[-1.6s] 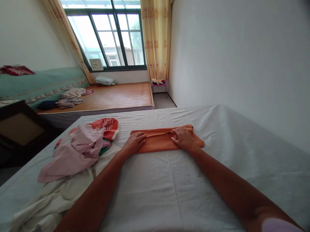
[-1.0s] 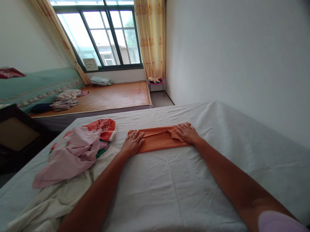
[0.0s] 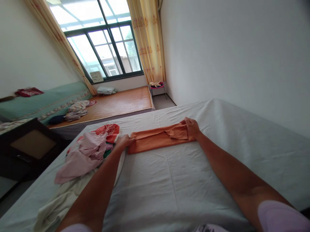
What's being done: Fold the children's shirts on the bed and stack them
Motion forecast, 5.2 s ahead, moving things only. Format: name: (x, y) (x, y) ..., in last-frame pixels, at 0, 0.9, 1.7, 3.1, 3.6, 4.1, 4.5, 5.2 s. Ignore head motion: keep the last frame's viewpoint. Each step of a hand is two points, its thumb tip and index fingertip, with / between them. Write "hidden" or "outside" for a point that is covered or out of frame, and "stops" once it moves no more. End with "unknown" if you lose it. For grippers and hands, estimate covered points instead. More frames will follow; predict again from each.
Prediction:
plain orange shirt: (160, 137) (166, 132) (168, 129) (207, 122) (204, 125) stops
light pink shirt: (83, 155) (83, 155) (83, 155) (83, 155) (83, 155) (74, 160) (103, 140) (154, 148)
left hand: (135, 139)/(130, 143) (149, 122)/(148, 122) (160, 135)/(159, 129) (152, 140)/(152, 135) (152, 143)/(154, 138) (107, 144)/(106, 140) (106, 127)/(106, 128) (133, 130)/(134, 133)
right hand: (185, 117)/(181, 123) (194, 115)/(189, 122) (163, 137)/(161, 131) (223, 118)/(234, 113) (176, 133)/(174, 128) (175, 135)/(172, 131) (175, 135)/(172, 132) (182, 123)/(178, 125)

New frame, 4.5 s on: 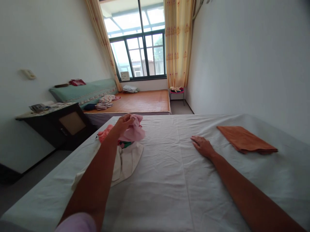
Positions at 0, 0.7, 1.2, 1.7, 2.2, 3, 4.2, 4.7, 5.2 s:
light pink shirt: (130, 130) (172, 150) (173, 139) (179, 140) (181, 143) (177, 97) (175, 132) (177, 134) (175, 138)
left hand: (136, 119)/(134, 121) (156, 127)/(155, 131) (148, 121)/(148, 122) (160, 121)/(161, 119) (158, 137)/(161, 137) (141, 90)/(142, 88) (151, 129)/(149, 127) (152, 135)/(153, 133) (149, 143)/(152, 141)
right hand: (194, 142)/(190, 138) (205, 132)/(199, 133) (198, 138)/(196, 138) (206, 132)/(206, 130) (209, 135)/(205, 132) (223, 90)/(222, 87) (201, 130)/(202, 135) (206, 143)/(205, 145) (198, 143)/(196, 138)

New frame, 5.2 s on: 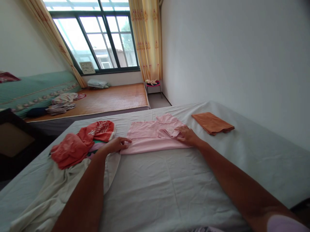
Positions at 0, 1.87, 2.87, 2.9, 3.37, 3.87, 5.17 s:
left hand: (128, 146)/(131, 143) (134, 122)/(136, 122) (129, 139)/(132, 137) (128, 139)/(132, 137) (141, 138)/(141, 133) (133, 137)/(131, 132) (128, 139)/(124, 140)

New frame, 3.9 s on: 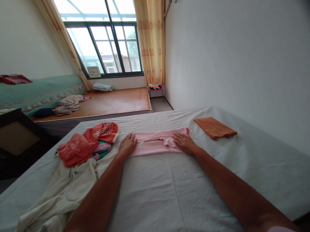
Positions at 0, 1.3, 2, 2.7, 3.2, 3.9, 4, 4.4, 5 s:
light pink shirt: (157, 142) (167, 144) (187, 142) (195, 139) (189, 137) (180, 141) (181, 141) (185, 138) (218, 126)
left hand: (136, 139)/(134, 134) (131, 141)/(128, 142) (154, 132)/(153, 131) (173, 133)/(174, 132) (172, 148)/(171, 139) (171, 149)/(171, 141) (171, 149)/(171, 141) (162, 140)/(163, 136) (164, 143)/(164, 139)
right hand: (175, 141)/(172, 136) (187, 133)/(183, 130) (194, 131)/(190, 129) (188, 131)/(188, 125) (173, 142)/(170, 136) (184, 134)/(186, 126) (183, 135)/(184, 131) (185, 131)/(184, 128) (225, 129)/(233, 125)

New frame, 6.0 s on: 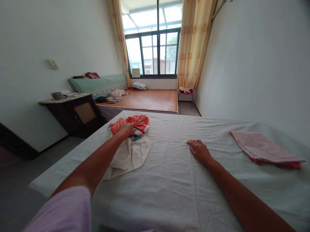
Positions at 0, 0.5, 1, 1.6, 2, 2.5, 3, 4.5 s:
red BISON T-shirt: (127, 124) (128, 123) (171, 134) (169, 131) (185, 138) (183, 142) (179, 134) (181, 146)
left hand: (136, 129)/(135, 127) (147, 119)/(145, 120) (186, 117)/(188, 115) (151, 126)/(150, 127) (153, 110)/(152, 112) (162, 147)/(165, 138) (164, 109)/(164, 107) (142, 164)/(146, 160)
right hand: (191, 147)/(187, 143) (192, 147)/(187, 144) (211, 134)/(210, 131) (218, 132)/(217, 129) (251, 98)/(253, 93) (204, 158)/(198, 147) (201, 159)/(196, 152) (235, 163)/(229, 162)

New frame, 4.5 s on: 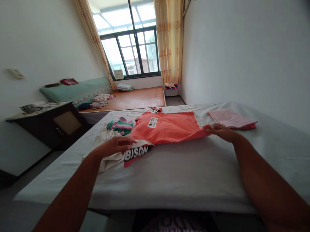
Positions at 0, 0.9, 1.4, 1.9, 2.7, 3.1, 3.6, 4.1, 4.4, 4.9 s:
red BISON T-shirt: (164, 128) (166, 132) (166, 133) (168, 125) (169, 131) (169, 131) (168, 132) (171, 131) (171, 133) (174, 135)
left hand: (131, 148)/(134, 146) (131, 159)/(137, 156) (131, 150)/(133, 151) (140, 122)/(140, 123) (138, 132)/(140, 130) (153, 137)/(155, 132) (152, 136)/(153, 131) (149, 131)/(148, 133) (145, 120)/(144, 123) (152, 115)/(150, 114)
right hand: (206, 130)/(203, 132) (213, 138)/(212, 139) (214, 141)/(212, 142) (203, 125)/(206, 120) (209, 129)/(209, 130) (186, 136)/(182, 132) (195, 133)/(193, 128) (194, 124)/(192, 121) (194, 118)/(195, 113) (195, 117)/(195, 118)

